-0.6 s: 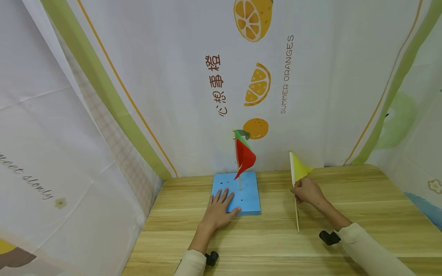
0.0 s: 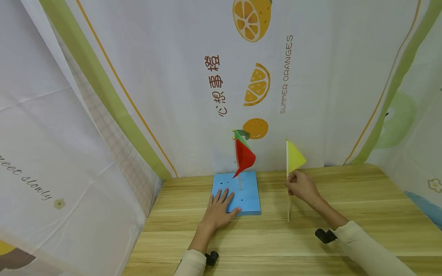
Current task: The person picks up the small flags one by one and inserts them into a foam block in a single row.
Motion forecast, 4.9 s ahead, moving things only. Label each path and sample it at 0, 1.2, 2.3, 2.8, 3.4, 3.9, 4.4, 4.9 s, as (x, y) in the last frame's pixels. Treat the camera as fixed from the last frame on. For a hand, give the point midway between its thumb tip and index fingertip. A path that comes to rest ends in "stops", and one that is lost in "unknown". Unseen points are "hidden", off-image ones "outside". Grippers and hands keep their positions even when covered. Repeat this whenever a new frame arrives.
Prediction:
small yellow flag on a stick: (294, 158) (282, 141) (268, 148) (258, 151) (249, 156) (246, 160) stops
right hand: (284, 183) (269, 174) (257, 171) (249, 172) (241, 175) (237, 177) stops

